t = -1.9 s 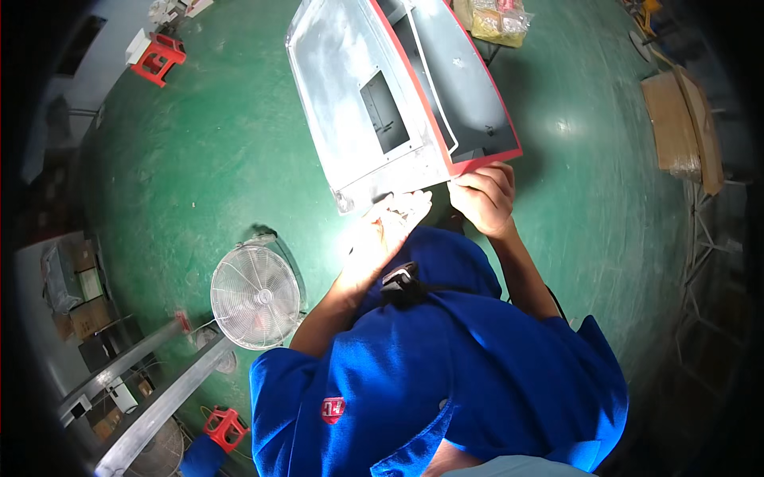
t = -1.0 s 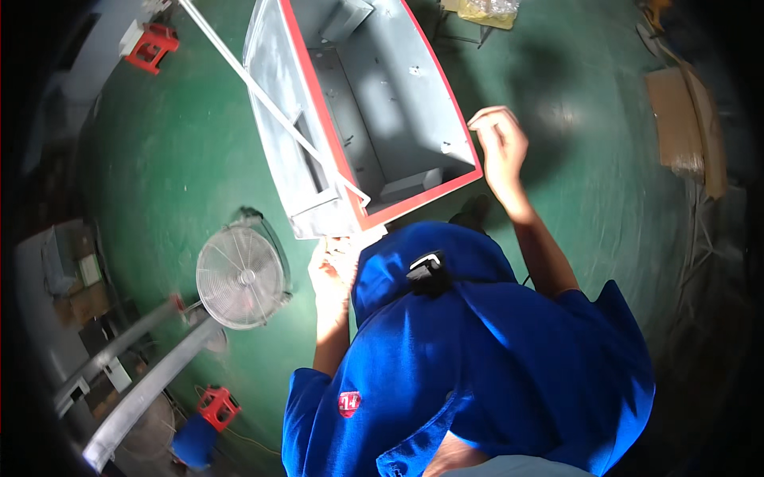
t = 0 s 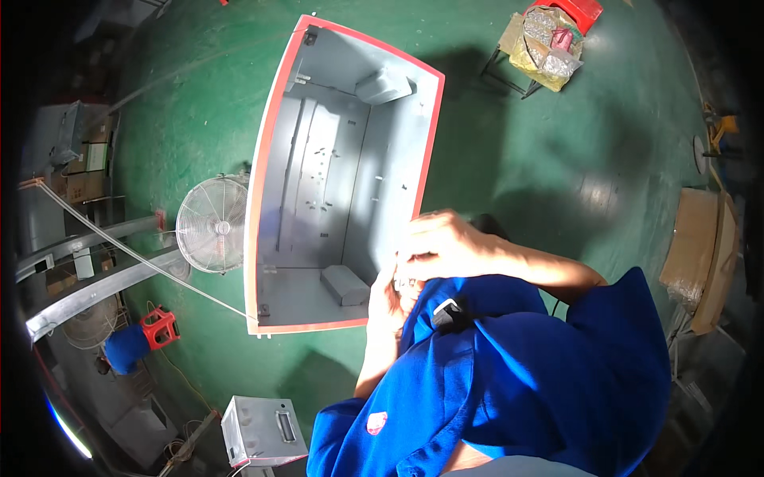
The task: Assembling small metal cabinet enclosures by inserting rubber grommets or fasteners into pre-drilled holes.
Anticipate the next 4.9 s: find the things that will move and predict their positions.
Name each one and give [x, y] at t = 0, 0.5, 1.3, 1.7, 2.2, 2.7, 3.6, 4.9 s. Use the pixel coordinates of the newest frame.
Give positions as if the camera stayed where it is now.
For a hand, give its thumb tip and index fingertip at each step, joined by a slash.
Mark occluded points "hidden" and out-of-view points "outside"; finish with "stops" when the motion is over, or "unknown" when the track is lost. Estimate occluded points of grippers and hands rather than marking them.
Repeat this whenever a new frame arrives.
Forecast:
gray metal cabinet with red rim: [340, 179] [340, 179] [340, 179] [340, 179] [330, 161] [332, 121] outside outside
handful of small beige plugs: [406, 284] [461, 138] hidden hidden [383, 120] [377, 137] hidden outside
left hand: [388, 257]/[405, 257] [440, 121]/[455, 99] [423, 72]/[434, 53] [376, 85]/[382, 68] [360, 112]/[362, 104] [352, 127]/[354, 122] [347, 57]/[351, 54] outside
right hand: [407, 262]/[415, 259] [496, 129]/[489, 123] [449, 95]/[443, 91] [404, 95]/[406, 95] [330, 55]/[327, 57] [314, 82]/[311, 83] [434, 32]/[441, 40] outside

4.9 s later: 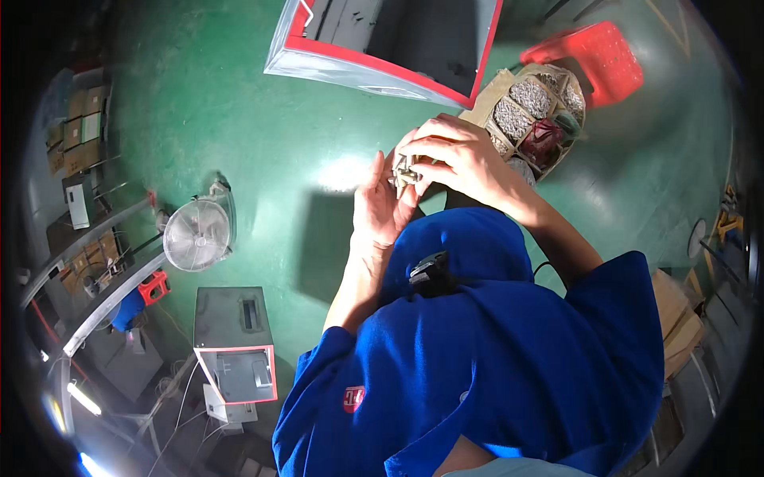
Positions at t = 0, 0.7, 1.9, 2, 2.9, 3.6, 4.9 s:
gray metal cabinet with red rim: [388, 45] [388, 45] [337, 38] [331, 41] [314, 52] [335, 50] [367, 47]
handful of small beige plugs: [403, 175] [316, 198] [289, 198] [290, 200] [256, 172] [254, 154] hidden
left hand: [374, 153]/[411, 136] [308, 179]/[327, 162] [284, 179]/[293, 175] [285, 178]/[296, 173] [257, 154]/[262, 145] [264, 132]/[263, 129] [255, 155]/[269, 161]
right hand: [417, 167]/[413, 153] [325, 103]/[322, 95] [306, 132]/[295, 131] [302, 138]/[290, 138] [282, 151]/[266, 147] [335, 146]/[341, 124] [362, 160]/[337, 131]

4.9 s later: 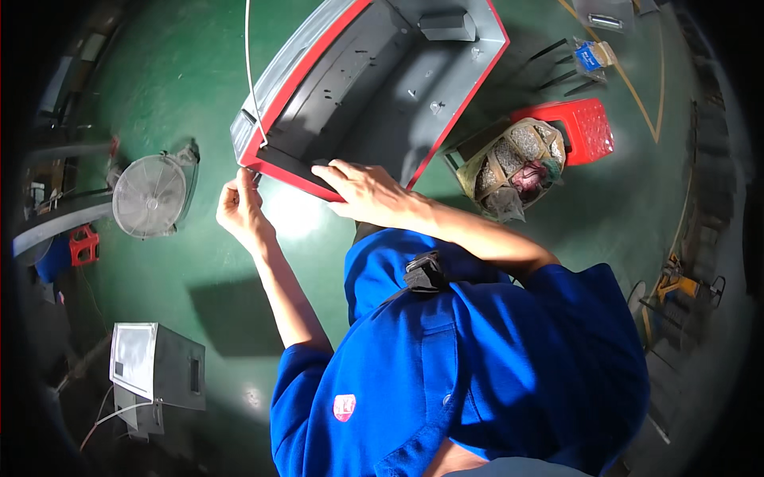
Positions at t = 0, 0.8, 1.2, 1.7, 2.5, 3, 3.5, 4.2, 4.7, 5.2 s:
gray metal cabinet with red rim: [372, 95] [371, 94] [371, 94] [371, 94] [365, 84] [346, 96] [329, 107] [313, 130] [328, 113] [326, 118]
handful of small beige plugs: hidden [471, 163] [512, 101] [450, 81] [406, 57] [398, 80] [392, 88] [381, 103] [380, 110] [375, 122]
left hand: [240, 169]/[252, 179] [466, 140]/[475, 140] [485, 69]/[521, 75] [421, 56]/[453, 53] [390, 39]/[395, 32] [384, 69]/[383, 60] [359, 85]/[372, 68] [357, 101]/[356, 86] [366, 100]/[362, 90] [360, 109]/[352, 102]
right hand: [337, 202]/[322, 169] [497, 154]/[499, 138] [541, 110]/[542, 95] [472, 66]/[461, 57] outside [389, 17]/[385, 16] [362, 32]/[366, 33] [391, 55]/[387, 54] [360, 38]/[346, 38] [351, 45]/[349, 41]

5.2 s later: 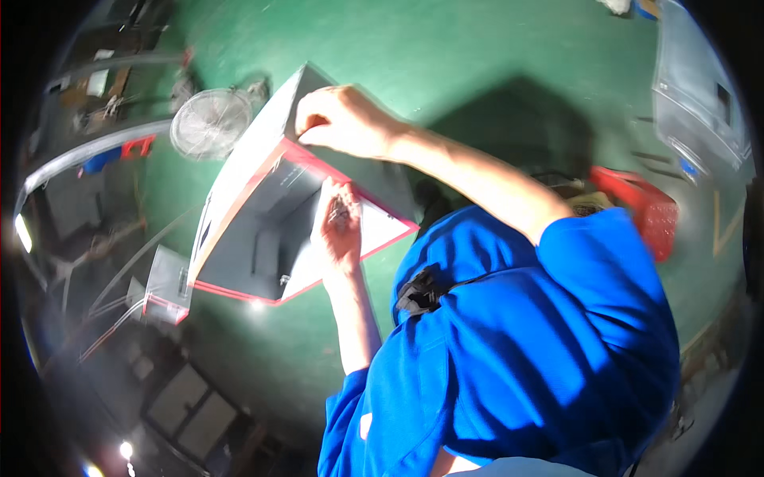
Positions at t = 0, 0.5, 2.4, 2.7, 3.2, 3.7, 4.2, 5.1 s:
gray metal cabinet with red rim: [292, 197] [308, 204] [320, 260] stops
handful of small beige plugs: [340, 212] [321, 221] [465, 229] [613, 335] [665, 318] [707, 265] [717, 244] [717, 144]
left hand: [324, 198]/[328, 179] [306, 204]/[310, 184] [457, 199]/[465, 211] [631, 316]/[627, 329] [674, 309]/[676, 314] [713, 246]/[709, 259] [715, 230]/[718, 233] [716, 135]/[717, 132]
right hand: [309, 135]/[310, 128] [284, 148]/[287, 144] [566, 209]/[559, 212] [592, 332]/[585, 332] [619, 336]/[614, 335] [690, 271]/[686, 276] [716, 142]/[717, 138] [736, 147]/[735, 141]

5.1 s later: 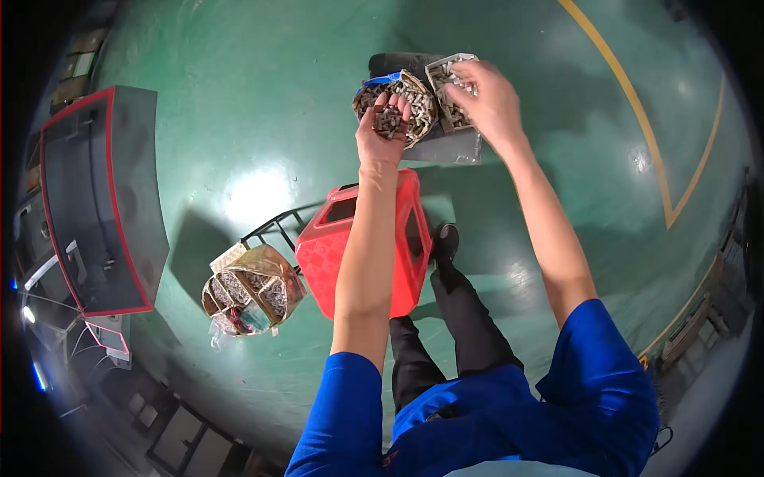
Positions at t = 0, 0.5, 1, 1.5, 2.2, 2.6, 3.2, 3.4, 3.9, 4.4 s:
handful of small beige plugs: [388, 120] [336, 198] hidden hidden hidden hidden hidden hidden hidden hidden
small cardboard box of plugs: [454, 91] [479, 90] [432, 287] [256, 446] [273, 458] [241, 456] [188, 437] [170, 424] [139, 382] [122, 360]
left hand: [367, 107]/[382, 94] [323, 172]/[332, 178] [265, 371]/[276, 384] [203, 430]/[213, 436] [233, 432]/[241, 437] [213, 440]/[218, 443] [165, 416]/[168, 417] [149, 403]/[151, 403] [120, 364]/[121, 364] [103, 339]/[105, 343]
right hand: [452, 86]/[458, 68] [502, 106]/[495, 104] [457, 328]/[445, 320] [226, 459]/[230, 455] outside [217, 458]/[217, 457] [175, 440]/[177, 441] [161, 431]/[161, 430] [132, 388]/[131, 387] [109, 364]/[109, 363]

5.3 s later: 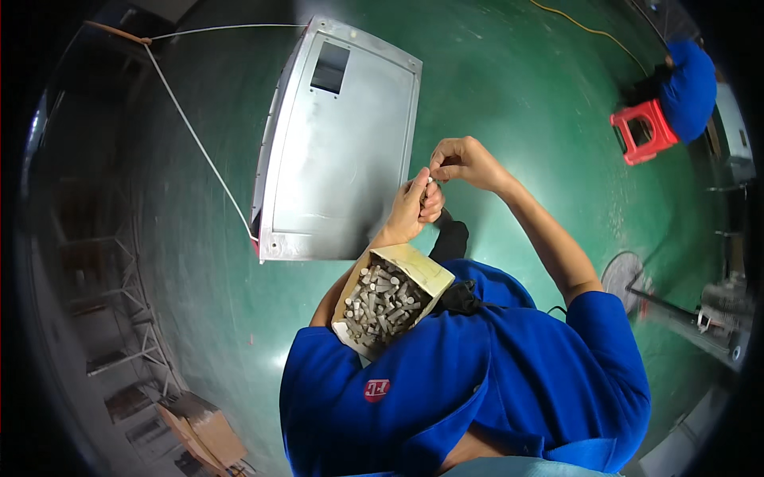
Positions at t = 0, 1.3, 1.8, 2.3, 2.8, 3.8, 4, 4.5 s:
handful of small beige plugs: hidden hidden [390, 107] [374, 109] [386, 122] [398, 120] [396, 118] hidden
small cardboard box of plugs: [388, 301] [462, 208] [445, 179] [455, 171] [467, 175] [475, 172] [479, 161] [470, 166]
left hand: [421, 166]/[424, 195] [374, 122]/[395, 134] [374, 90]/[391, 102] [360, 100]/[374, 103] [373, 112]/[383, 116] [382, 106]/[396, 113] [381, 109]/[395, 113] [378, 143]/[391, 143]
right hand: [437, 173]/[439, 171] [380, 62]/[378, 59] [380, 86]/[371, 85] [309, 28]/[306, 28] [282, 42]/[284, 40] [327, 58]/[324, 62] [324, 47]/[322, 46] [342, 67]/[340, 67]

